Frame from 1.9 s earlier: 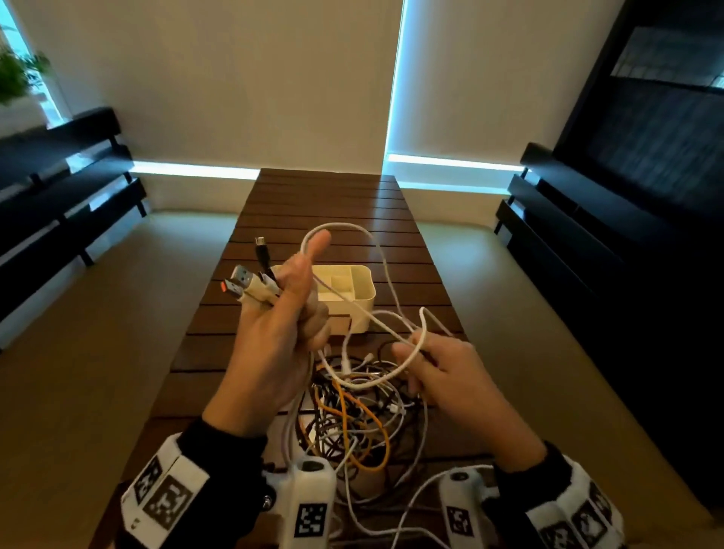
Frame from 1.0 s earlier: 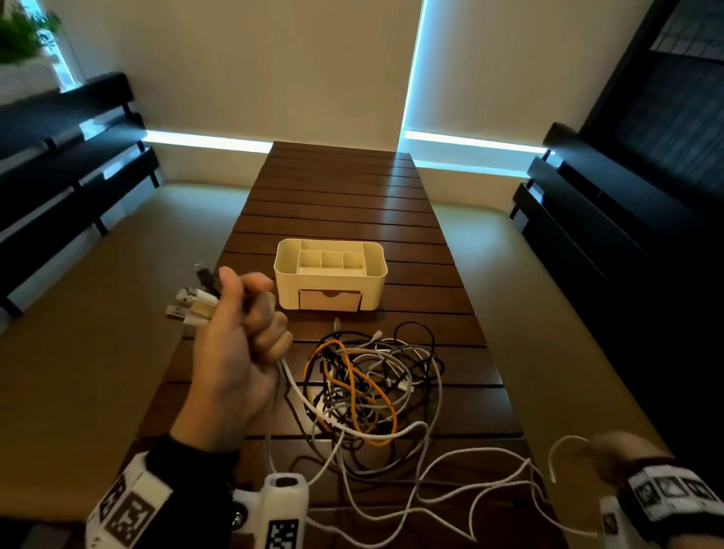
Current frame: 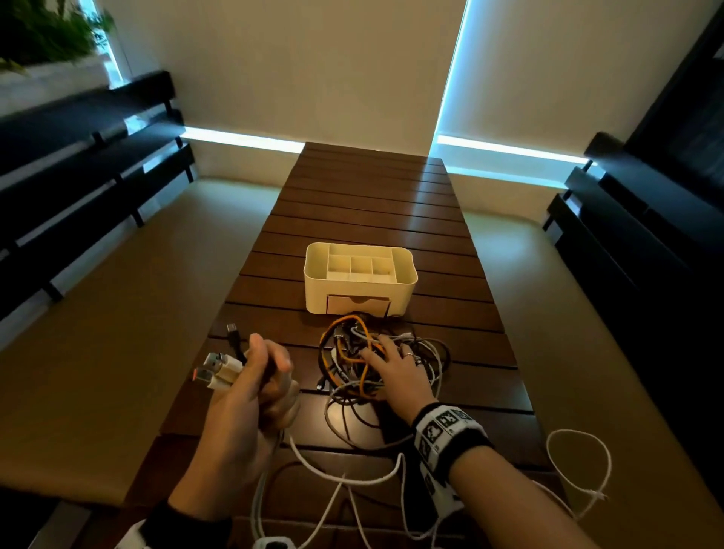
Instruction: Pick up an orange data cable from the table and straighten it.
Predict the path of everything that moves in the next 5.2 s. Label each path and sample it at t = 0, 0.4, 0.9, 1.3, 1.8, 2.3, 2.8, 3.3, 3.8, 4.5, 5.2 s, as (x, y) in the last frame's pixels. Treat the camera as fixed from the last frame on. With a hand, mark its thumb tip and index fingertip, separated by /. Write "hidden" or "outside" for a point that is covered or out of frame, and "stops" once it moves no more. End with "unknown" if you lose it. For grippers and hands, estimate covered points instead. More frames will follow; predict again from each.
bundle of data cables: (226, 369) (221, 384) (262, 378) (281, 357) (278, 352) (303, 345) (361, 357) (312, 330) (274, 306) (334, 339) (273, 309)
white data cable: (368, 481) (344, 479) (357, 461) (373, 458) (375, 442) (387, 445) hidden hidden hidden hidden hidden
orange data cable: (351, 345) (367, 361) (365, 341) (508, 3) outside (413, 183) (484, 124) (551, 186) (506, 374) (452, 272) (491, 402)
tangle of black and white cables: (379, 368) (374, 376) (379, 368) (391, 341) (392, 381) (417, 400) stops
left hand: (260, 332)/(288, 370) (253, 363)/(280, 387) (298, 357)/(315, 371) (312, 337)/(332, 355) (309, 331)/(330, 345) (329, 322)/(359, 314) (389, 342)/(411, 329) (337, 301)/(370, 286) (301, 274)/(328, 298) (367, 317)/(392, 297) (298, 281)/(343, 296)
right hand: (382, 392)/(363, 354) (381, 344)/(376, 344) (390, 283)/(389, 296) outside outside (433, 180)/(419, 190) (542, 28)/(553, 49) (596, 126)/(589, 146) (532, 398)/(524, 403) (484, 262)/(481, 266) (494, 385)/(501, 393)

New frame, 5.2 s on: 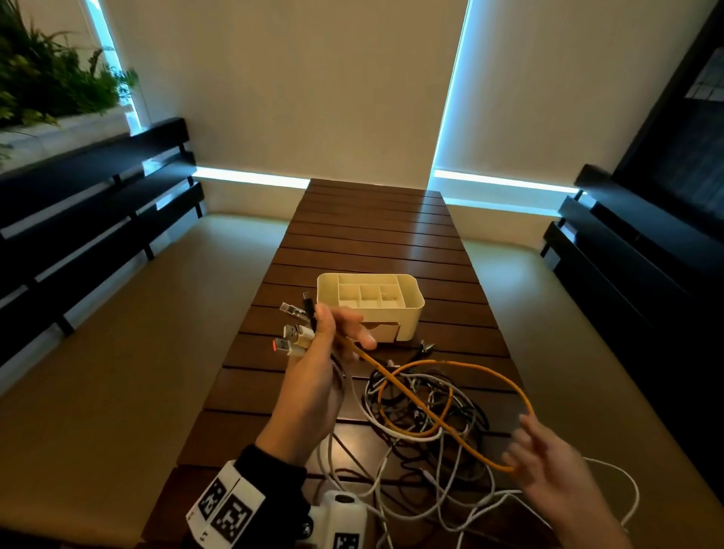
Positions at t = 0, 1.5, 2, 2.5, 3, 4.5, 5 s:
bundle of data cables: (300, 336) (271, 318) (426, 348) (324, 305) (414, 428) (267, 316) hidden
orange data cable: (503, 419) (465, 403) (328, 394) (403, 389) (504, 362) (456, 326) hidden
left hand: (322, 310)/(363, 323) (309, 287)/(333, 324) (481, 361)/(453, 352) (402, 282)/(399, 337) (453, 430)/(447, 454) (314, 287)/(329, 313) unknown
right hand: (504, 406)/(512, 415) (532, 278)/(541, 307) (434, 300)/(446, 311) (444, 352)/(460, 359) (553, 344)/(553, 360) (599, 389)/(616, 401) unknown

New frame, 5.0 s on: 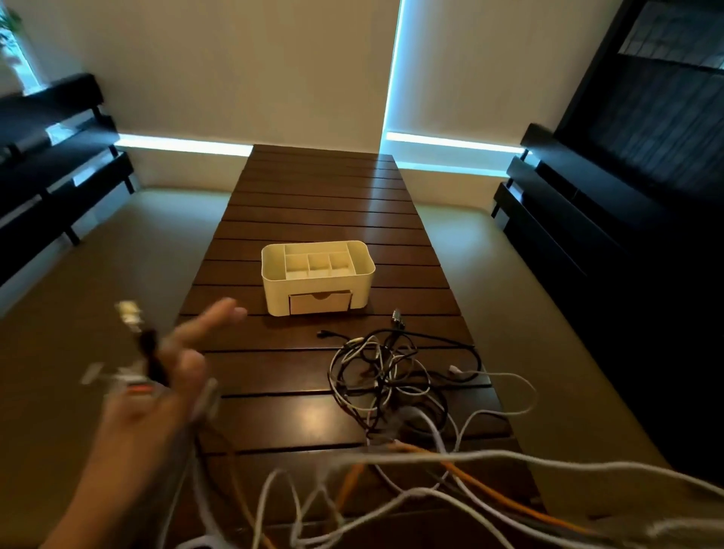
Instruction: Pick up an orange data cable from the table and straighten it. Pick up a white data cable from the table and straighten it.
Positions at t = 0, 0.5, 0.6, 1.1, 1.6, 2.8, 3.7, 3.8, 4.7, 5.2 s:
bundle of data cables: hidden hidden hidden (169, 329) (244, 333) (307, 326) (172, 276) (156, 270) hidden hidden
orange data cable: hidden hidden hidden (257, 453) (295, 443) (323, 464) hidden hidden hidden hidden
white data cable: (464, 428) (464, 428) (464, 428) (435, 479) (431, 486) (532, 508) (331, 364) (338, 412) hidden hidden

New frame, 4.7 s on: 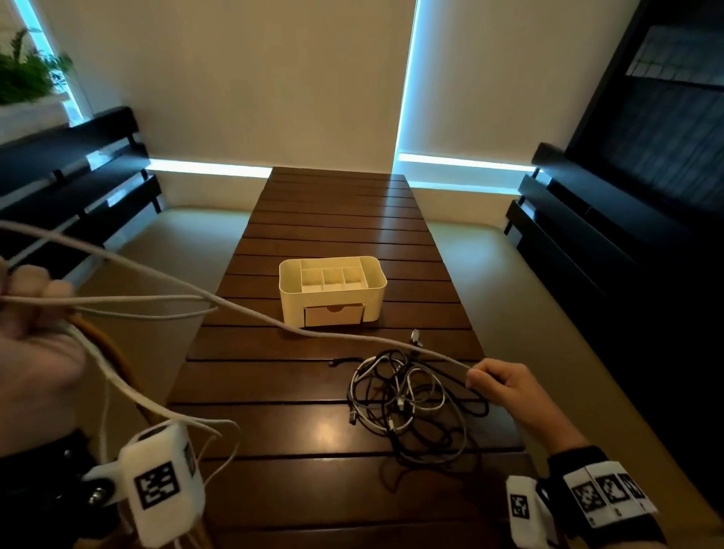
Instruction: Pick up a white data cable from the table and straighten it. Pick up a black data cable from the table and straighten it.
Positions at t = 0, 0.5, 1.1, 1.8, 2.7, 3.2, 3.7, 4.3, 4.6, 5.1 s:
bundle of data cables: hidden hidden (190, 272) (152, 271) (367, 316) (370, 327) (324, 320) (308, 322) (318, 323) (305, 324)
white data cable: hidden hidden (367, 456) (301, 426) hidden hidden hidden hidden hidden hidden
black data cable: (452, 402) (452, 402) (452, 402) (441, 396) (459, 371) (490, 192) (438, 367) (354, 388) (354, 410) (348, 432)

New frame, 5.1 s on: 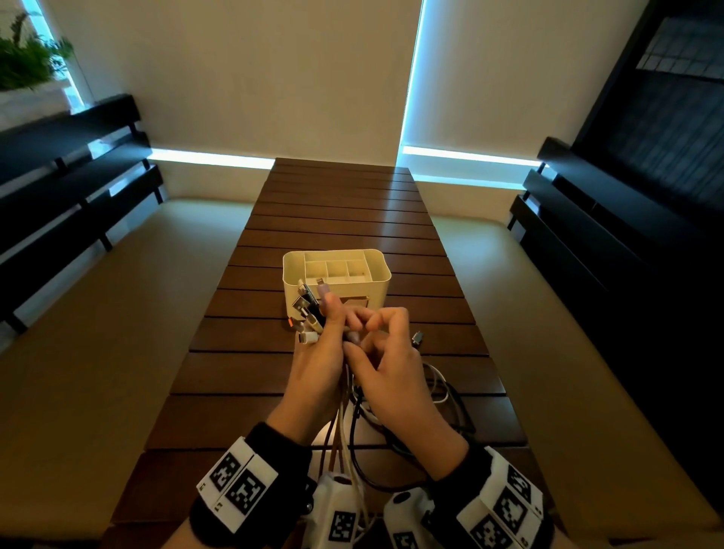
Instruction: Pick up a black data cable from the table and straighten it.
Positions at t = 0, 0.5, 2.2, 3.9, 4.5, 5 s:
bundle of data cables: (311, 316) (113, 244) (268, 301) (176, 217) (389, 348) (299, 314)
black data cable: (354, 424) (327, 356) (391, 251) (273, 399) (354, 290) (331, 374)
left hand: (331, 291)/(366, 324) (154, 206)/(176, 257) (335, 321)/(287, 272) (221, 198)/(246, 231) (450, 390)/(416, 413) unknown
right hand: (343, 340)/(363, 328) (389, 395)/(382, 408) (400, 324)/(400, 347) (495, 504)/(482, 502) (420, 354)/(400, 359) unknown

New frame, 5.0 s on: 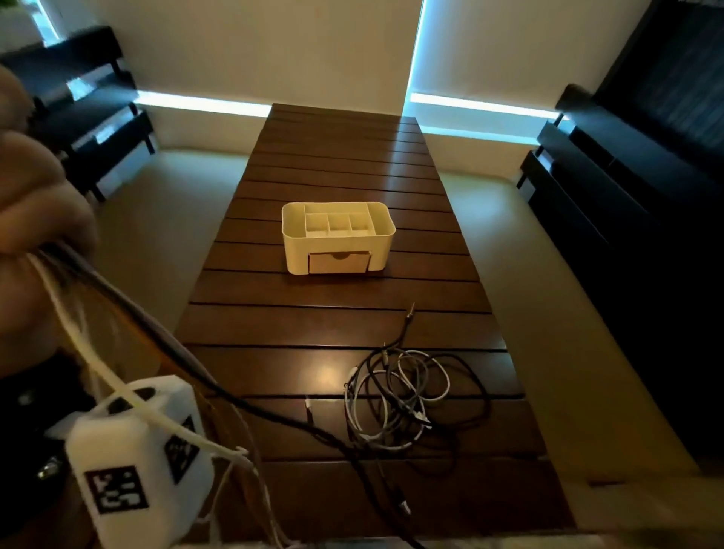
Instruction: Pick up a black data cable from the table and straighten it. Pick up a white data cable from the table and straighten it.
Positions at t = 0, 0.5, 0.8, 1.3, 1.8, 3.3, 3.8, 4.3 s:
bundle of data cables: (298, 245) (174, 195) (213, 261) (206, 260) (304, 142) (305, 207) (198, 163) (282, 149)
orange data cable: hidden (259, 386) hidden hidden hidden hidden (336, 284) (368, 160)
black data cable: (337, 313) (305, 425) (284, 456) (263, 411) hidden hidden hidden hidden
black cable with white plug: (313, 424) (313, 424) (313, 424) (320, 379) (356, 219) hidden (273, 167) (372, 116)
tangle of black and white cables: (398, 398) (398, 398) (398, 398) (398, 398) (363, 437) (358, 460) (390, 408) (417, 376)

